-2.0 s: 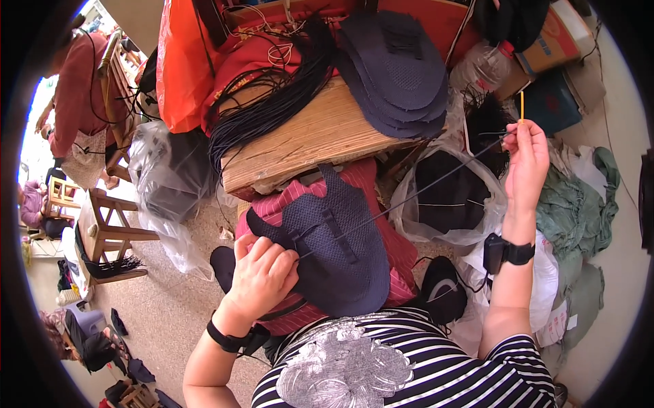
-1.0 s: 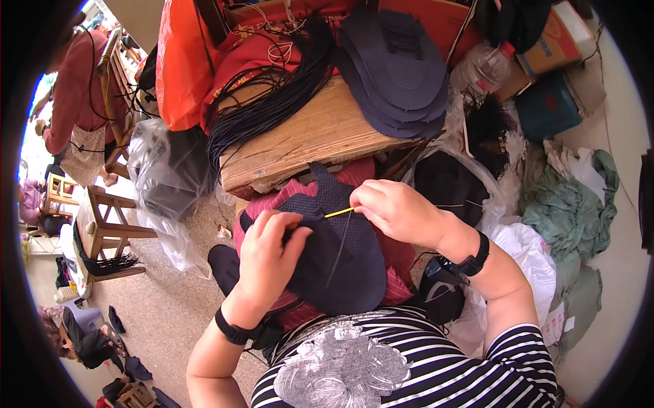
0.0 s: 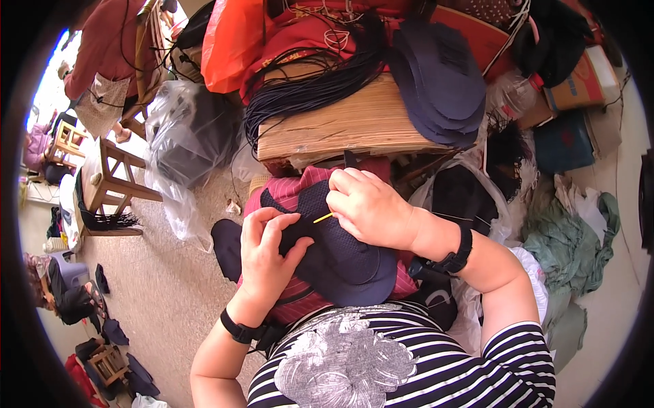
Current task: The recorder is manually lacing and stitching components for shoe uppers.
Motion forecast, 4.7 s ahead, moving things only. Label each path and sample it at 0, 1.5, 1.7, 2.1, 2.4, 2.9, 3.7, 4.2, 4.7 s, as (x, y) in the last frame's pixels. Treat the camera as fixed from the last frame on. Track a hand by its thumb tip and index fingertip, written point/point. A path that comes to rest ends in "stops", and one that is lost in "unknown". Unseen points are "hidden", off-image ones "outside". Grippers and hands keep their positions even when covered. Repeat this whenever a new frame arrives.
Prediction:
navy mesh shoe upper: (341, 247) (353, 234) (360, 233) (360, 233) (346, 236) (342, 244) (350, 244) (349, 241) (350, 238)
yellow lacing needle: (326, 217) (336, 210) (342, 211) (341, 211) (328, 214) (326, 219) (323, 227) (299, 238) (309, 232)
dark shoelace: (358, 273) (360, 214) (360, 214) (357, 216) (352, 220) (353, 232) (355, 226) (339, 217) (351, 217)
left hand: (305, 241)/(294, 217) (311, 230)/(305, 226) (316, 229)/(312, 221) (318, 228)/(311, 217) (309, 233)/(302, 220) (308, 237)/(301, 225) (316, 244)/(302, 243) (294, 255)/(288, 250) (294, 237)/(294, 226)
right hand: (339, 215)/(339, 209) (351, 183)/(366, 183) (359, 184)/(372, 183) (361, 206)/(368, 166) (347, 209)/(357, 190) (323, 226)/(341, 209) (337, 214)/(362, 207) (341, 205)/(372, 211) (359, 203)/(378, 213)

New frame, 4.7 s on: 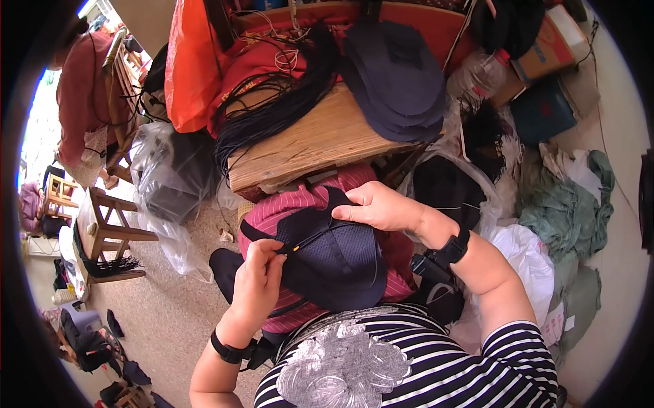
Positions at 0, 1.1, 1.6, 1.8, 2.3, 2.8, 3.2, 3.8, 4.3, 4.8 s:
navy mesh shoe upper: (329, 251) (326, 258) (328, 261) (329, 265) (334, 251) (340, 257) (320, 248) stops
yellow lacing needle: (292, 250) (286, 260) hidden hidden hidden hidden hidden (179, 260) (180, 258) (159, 281)
dark shoelace: (329, 230) (318, 240) (323, 244) hidden hidden hidden (284, 239) (276, 238) (266, 246) (259, 252)
left hand: (279, 258)/(276, 247) (279, 265)/(279, 261) (284, 274)/(282, 271) (284, 279)/(283, 277) (293, 276)/(290, 269) (303, 269)/(293, 265) (207, 260)/(204, 264) (183, 263)/(184, 268) (186, 268)/(187, 273) (165, 287)/(167, 292)
right hand: (332, 215)/(354, 222) (332, 222)/(345, 231) (338, 226)/(346, 233) (337, 230)/(345, 233) (350, 216)/(381, 211) (353, 215)/(355, 218) (332, 209)/(332, 215) (356, 205)/(350, 182) (349, 216)/(346, 217) (350, 204)/(346, 205)

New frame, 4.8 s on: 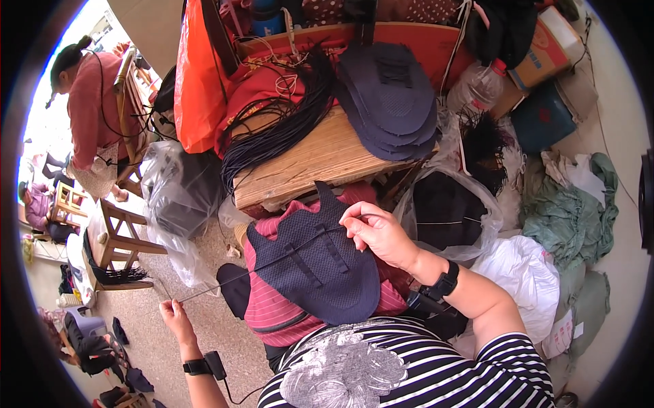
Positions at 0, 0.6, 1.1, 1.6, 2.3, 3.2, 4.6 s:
navy mesh shoe upper: (317, 261) (317, 261) (317, 261) (320, 260) (316, 261) (330, 256) (343, 258)
yellow lacing needle: (167, 292) (164, 297) (163, 302) hidden hidden (309, 277) (333, 247)
dark shoelace: (264, 266) (263, 268) (264, 270) (297, 247) (289, 255) (307, 243) (254, 260)
left hand: (173, 298)/(175, 303) (170, 306)/(170, 311) (169, 311)/(169, 315) (267, 267)/(260, 262) (262, 281)/(254, 281) (296, 260)/(301, 237) (314, 262)/(315, 255)
right hand: (347, 221)/(343, 222) (352, 217)/(351, 219) (341, 220)/(338, 217) (351, 215)/(348, 214) (329, 223)/(330, 226) (346, 215)/(358, 198) (363, 229)/(368, 208)

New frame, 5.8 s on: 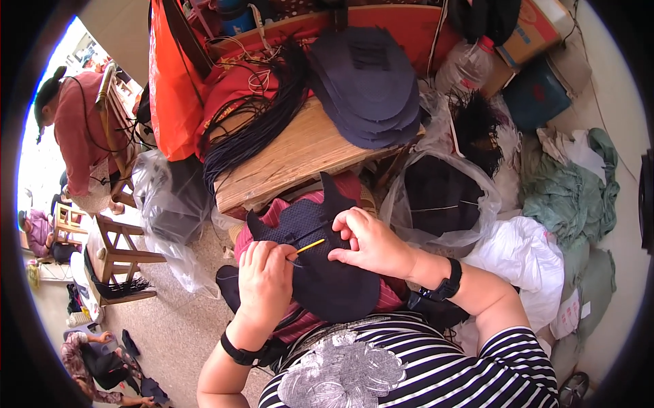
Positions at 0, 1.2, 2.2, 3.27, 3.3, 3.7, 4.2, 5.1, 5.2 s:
navy mesh shoe upper: (329, 257) (332, 259) (335, 262) (330, 251) (332, 251) (331, 250) (331, 253) (316, 261) (319, 263)
yellow lacing needle: (310, 246) (345, 229) (341, 237) (491, 156) (495, 156) (519, 152) (351, 238) (309, 260) (314, 260)
dark shoelace: (305, 235) (318, 236) hidden (382, 214) (384, 214) (385, 213) (326, 233) (309, 237) (310, 237)
left hand: (291, 259)/(291, 252) (323, 259)/(309, 242) (321, 256)/(309, 240) (312, 269)/(273, 220) (312, 268)/(276, 220) (312, 270)/(304, 244) (319, 295)/(317, 267) (304, 283)/(301, 268) (302, 271)/(301, 260)
right hand: (332, 259)/(339, 232) (347, 228)/(334, 227) (353, 231)/(338, 232) (489, 153)/(481, 151) (497, 152)/(488, 151) (519, 146)/(514, 142) (371, 243)/(372, 236) (322, 261)/(327, 254) (323, 262)/(328, 256)

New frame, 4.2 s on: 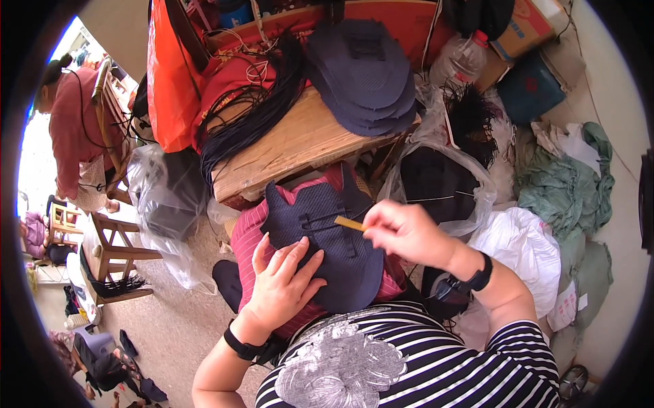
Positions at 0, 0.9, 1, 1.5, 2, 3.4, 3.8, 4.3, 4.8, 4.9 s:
navy mesh shoe upper: (331, 241) (316, 248) (320, 250) (331, 246) (326, 250) (329, 244) (325, 245) (324, 246) (330, 246) (329, 247)
yellow lacing needle: (352, 224) (310, 248) (314, 247) (325, 242) (300, 267) (202, 272) (200, 284) (248, 306) (323, 258) (322, 258)
dark shoelace: (327, 220) (309, 225) (310, 225) (321, 224) (330, 249) (294, 255) (294, 257) (287, 252) (306, 245) (305, 246)
left hand: (319, 284)/(318, 255) (304, 272)/(302, 256) (302, 259)/(302, 247) (304, 255)/(302, 249) (288, 292)/(285, 287) (200, 287)/(197, 290) (199, 298)/(196, 303) (222, 287)/(221, 286) (300, 266)/(295, 263) (300, 265)/(295, 261)
right hand: (372, 229)/(372, 223) (322, 248)/(327, 242) (323, 250)/(328, 244) (337, 227)/(347, 234) (323, 226)/(343, 231) (344, 228)/(353, 219) (345, 229)/(355, 224) (351, 226)/(353, 220) (355, 248)/(359, 241) (354, 251)/(358, 243)

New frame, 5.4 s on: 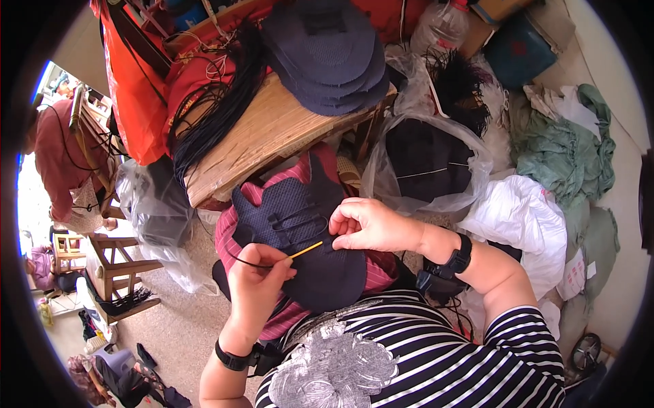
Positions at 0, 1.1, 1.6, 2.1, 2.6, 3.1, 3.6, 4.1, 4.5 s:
yellow lacing needle: (306, 250) (363, 227) (355, 216) (402, 150) (433, 116) (377, 162) (339, 203) (334, 195) (246, 231)
dark shoelace: (291, 233) (311, 235) (308, 238) (325, 232) (335, 225) (318, 232) (308, 230) (308, 231) (282, 244)
left hand: (288, 261)/(282, 259) (317, 260)/(301, 245) (309, 301)/(310, 277) (316, 307)/(316, 281) (316, 306)/(316, 280) (304, 280)/(302, 260) (298, 264)/(292, 258) (280, 263)/(281, 249) (261, 239)/(271, 222)
right hand: (335, 248)/(335, 234) (371, 233)/(371, 240) (344, 228)/(332, 217) (385, 163)/(378, 163) (418, 128)/(409, 123) (377, 183)/(366, 181) (335, 225)/(327, 217) (331, 224)/(325, 220) (280, 252)/(282, 236)

